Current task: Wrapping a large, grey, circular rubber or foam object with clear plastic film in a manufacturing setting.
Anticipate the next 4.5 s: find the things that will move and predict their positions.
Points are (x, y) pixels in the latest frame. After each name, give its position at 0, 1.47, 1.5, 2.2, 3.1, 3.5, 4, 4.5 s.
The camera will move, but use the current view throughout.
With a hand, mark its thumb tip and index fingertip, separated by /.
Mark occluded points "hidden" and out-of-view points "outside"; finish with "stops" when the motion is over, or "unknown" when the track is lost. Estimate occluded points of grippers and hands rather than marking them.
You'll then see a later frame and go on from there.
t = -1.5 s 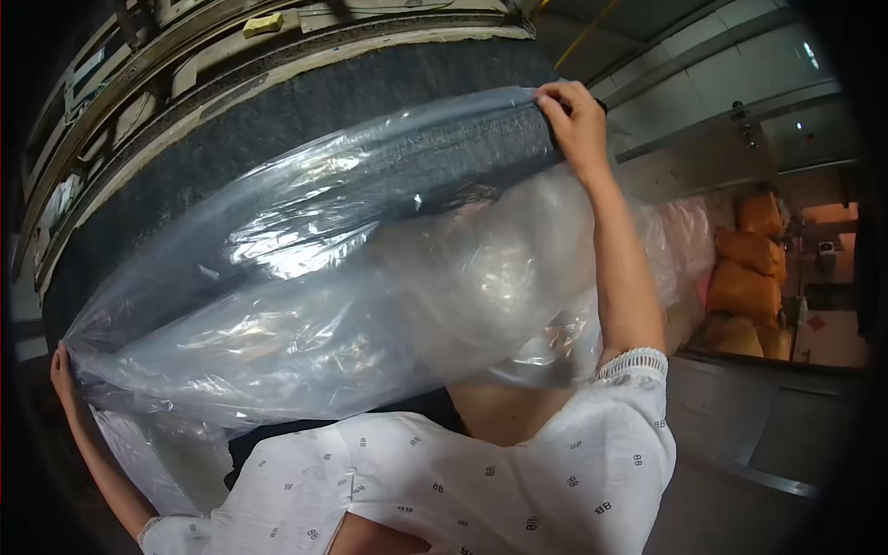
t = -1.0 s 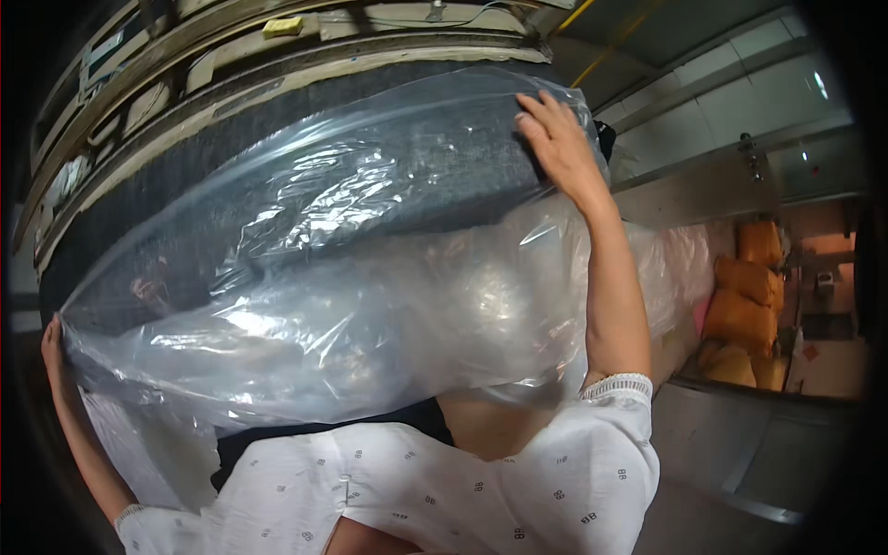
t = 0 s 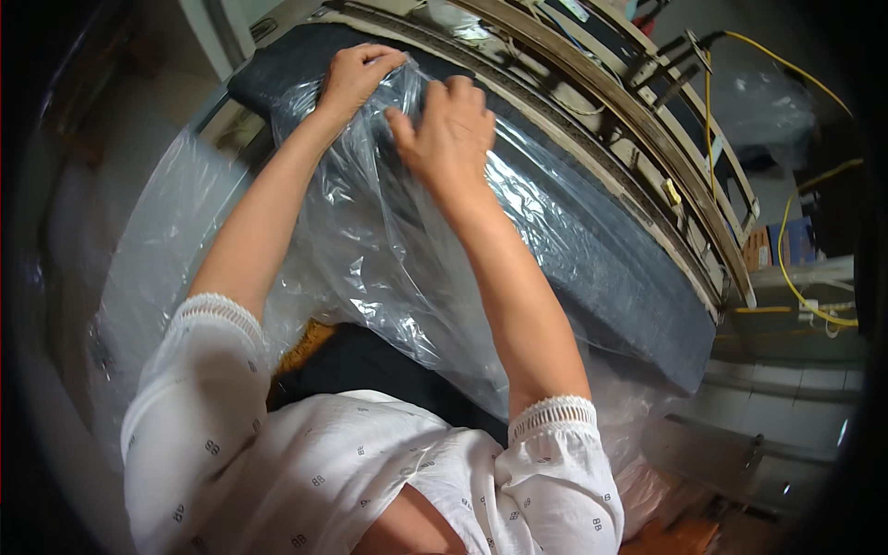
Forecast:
large clear plastic bag: (437, 264) (552, 306) (552, 304) (532, 290) (526, 268) (521, 255) (532, 254) (541, 253)
left hand: (400, 58)/(398, 56) (293, 54)/(290, 48) (294, 54)/(291, 49) (169, 36)/(177, 24) (253, 19)/(254, 14) (317, 1)/(318, 0) (300, 1)/(300, 6) outside
right hand: (402, 114)/(435, 95) (693, 342)/(693, 350) (693, 332)/(695, 342) (679, 299)/(681, 299) (717, 280)/(716, 280) (705, 273)/(704, 276) (714, 280)/(712, 290) (706, 298)/(697, 297)

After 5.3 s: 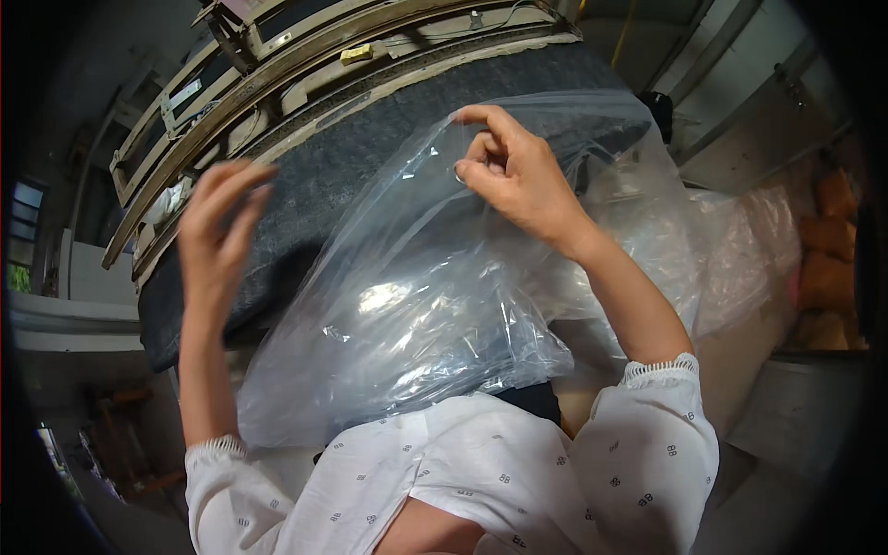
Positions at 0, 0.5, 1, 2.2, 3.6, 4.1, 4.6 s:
large clear plastic bag: (430, 277) (451, 257) (412, 314) (384, 261) (241, 361) (397, 239) (418, 262)
left hand: (250, 203)/(254, 183) (435, 139)/(437, 132) (168, 254)/(162, 245) (146, 301)/(147, 301) (137, 291)/(138, 290) (135, 317)/(133, 316) (131, 350)/(127, 350)
right hand: (463, 168)/(458, 128) (504, 127)/(493, 106) (547, 239)/(540, 231) (606, 57)/(603, 53) (815, 275)/(819, 242) (625, 83)/(626, 33) (562, 104)/(560, 69)

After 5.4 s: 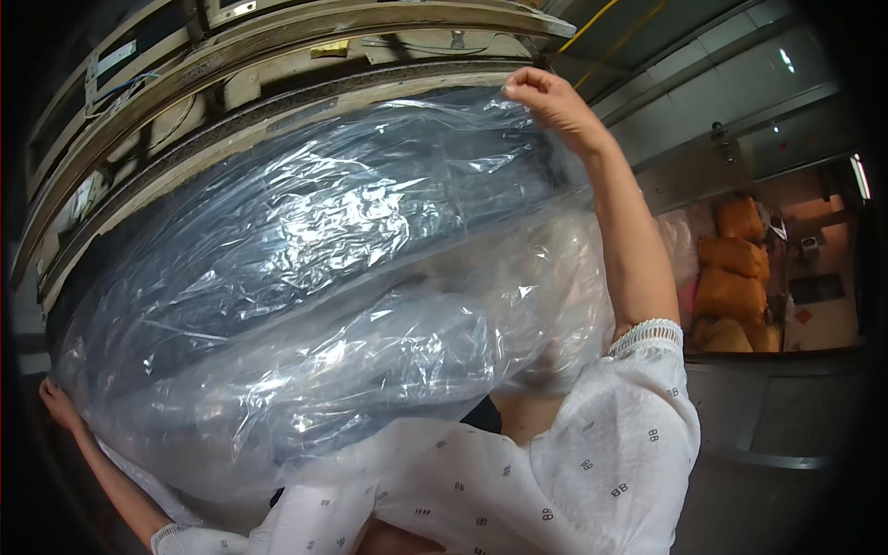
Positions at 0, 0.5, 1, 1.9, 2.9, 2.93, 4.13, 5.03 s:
large clear plastic bag: (333, 284) (324, 303) (275, 290) (247, 295) (320, 297) (322, 301) (306, 328) (318, 325)
right hand: (510, 88)/(513, 88) (468, 95)/(473, 91) (561, 30)/(556, 24) (540, 58)/(551, 63) (561, 127)/(550, 133) (565, 129)/(553, 135) (490, 239)/(488, 231) (512, 220)/(496, 219)

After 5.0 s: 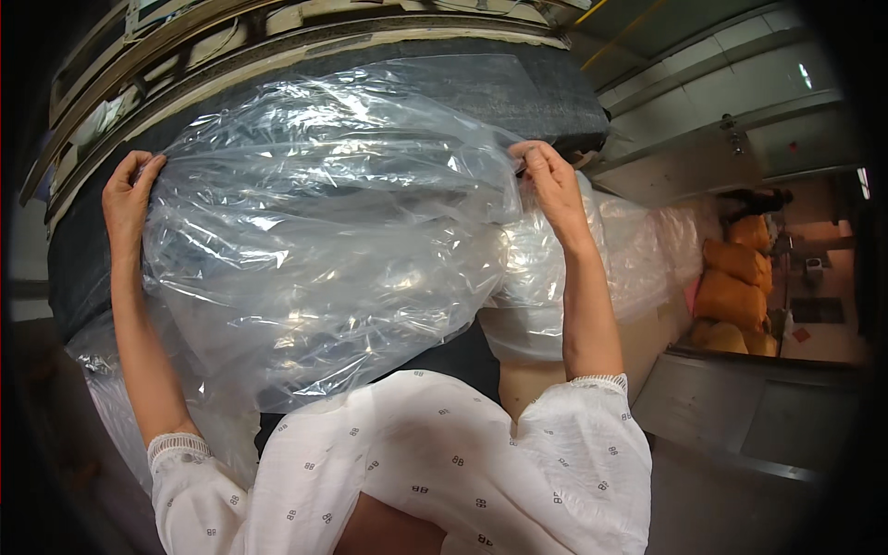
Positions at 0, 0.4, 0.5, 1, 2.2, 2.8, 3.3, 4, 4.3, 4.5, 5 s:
large clear plastic bag: (333, 229) (347, 219) (358, 195) (358, 190) (331, 230) (295, 208) (302, 186) (287, 181) (301, 204) (302, 204) (305, 244)
left hand: (159, 159)/(152, 165) (161, 153)/(155, 160) (155, 163)/(151, 164) (136, 175)/(134, 173) (96, 322)/(95, 325) (83, 196)/(86, 192) (101, 144)/(100, 155) (60, 200)/(62, 195) (77, 243)/(66, 233) (372, 255)/(379, 203) (76, 330)/(77, 299)
right hand: (529, 153)/(514, 154) (518, 124)/(516, 111) (536, 91)/(528, 81) (556, 61)/(561, 56) (470, 59)/(478, 52) (479, 21)/(483, 22) (480, 19)/(497, 20) (453, 51)/(466, 59) (460, 63)/(463, 59) (487, 74)/(487, 72) (492, 101)/(469, 101)

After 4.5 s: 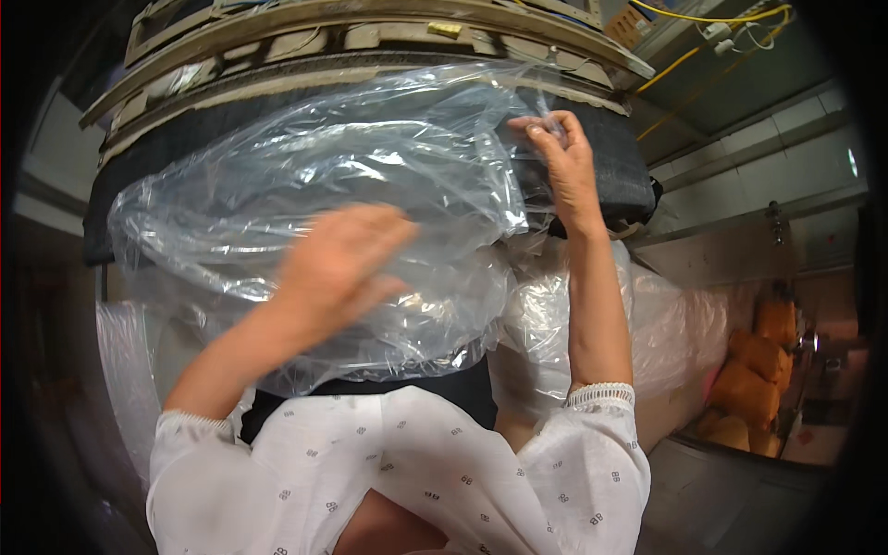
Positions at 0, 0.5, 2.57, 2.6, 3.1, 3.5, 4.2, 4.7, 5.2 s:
large clear plastic bag: (340, 215) (328, 227) (358, 221) (353, 220) (363, 215) (372, 202) (407, 152) stops
large clear plastic bag: hidden hidden hidden hidden (583, 334) (577, 341) (654, 368) (668, 393) (231, 309)
left hand: (392, 278)/(408, 232) (104, 259)/(113, 234) (225, 130)/(232, 104) (216, 127)/(223, 101) (213, 110)/(217, 90) (228, 108)/(231, 89) (529, 355)/(532, 339) (437, 177)/(457, 158) (103, 250)/(107, 244)
right hand: (537, 128)/(538, 126) (529, 157)/(509, 153) (626, 143)/(625, 139) (632, 148)/(625, 150) (550, 299)/(552, 306) (600, 363)/(595, 360) (571, 356)/(586, 337) (639, 429)/(652, 371) (213, 354)/(169, 293)

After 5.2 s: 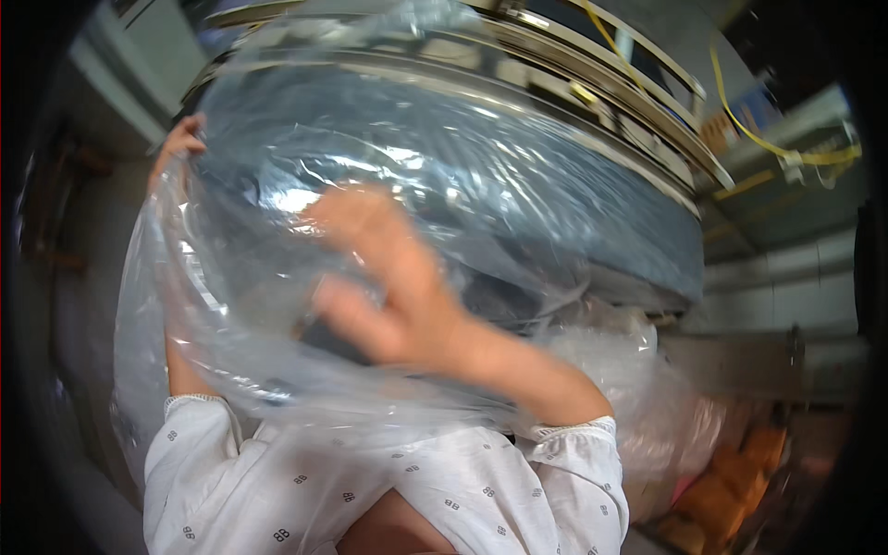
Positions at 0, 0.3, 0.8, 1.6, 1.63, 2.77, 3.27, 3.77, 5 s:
large clear plastic bag: (305, 264) (316, 289) (317, 250) (282, 237) (284, 236) (312, 235) (472, 245) (451, 258) (416, 201)
left hand: (193, 151)/(199, 148) (189, 263)/(198, 248) (278, 111)/(268, 108) (229, 93)/(232, 88) (227, 104)/(228, 100) (154, 116)/(156, 116) (168, 101)/(167, 99) (76, 168)/(72, 172) (151, 96)/(151, 98)
right hand: (328, 292)/(311, 214) (403, 213)/(398, 161) (407, 209)/(404, 158) (368, 177)/(370, 101) (374, 180)/(374, 125) (518, 320)/(512, 318) (740, 257)/(738, 251) (616, 222)/(628, 199) (721, 170)/(725, 167)

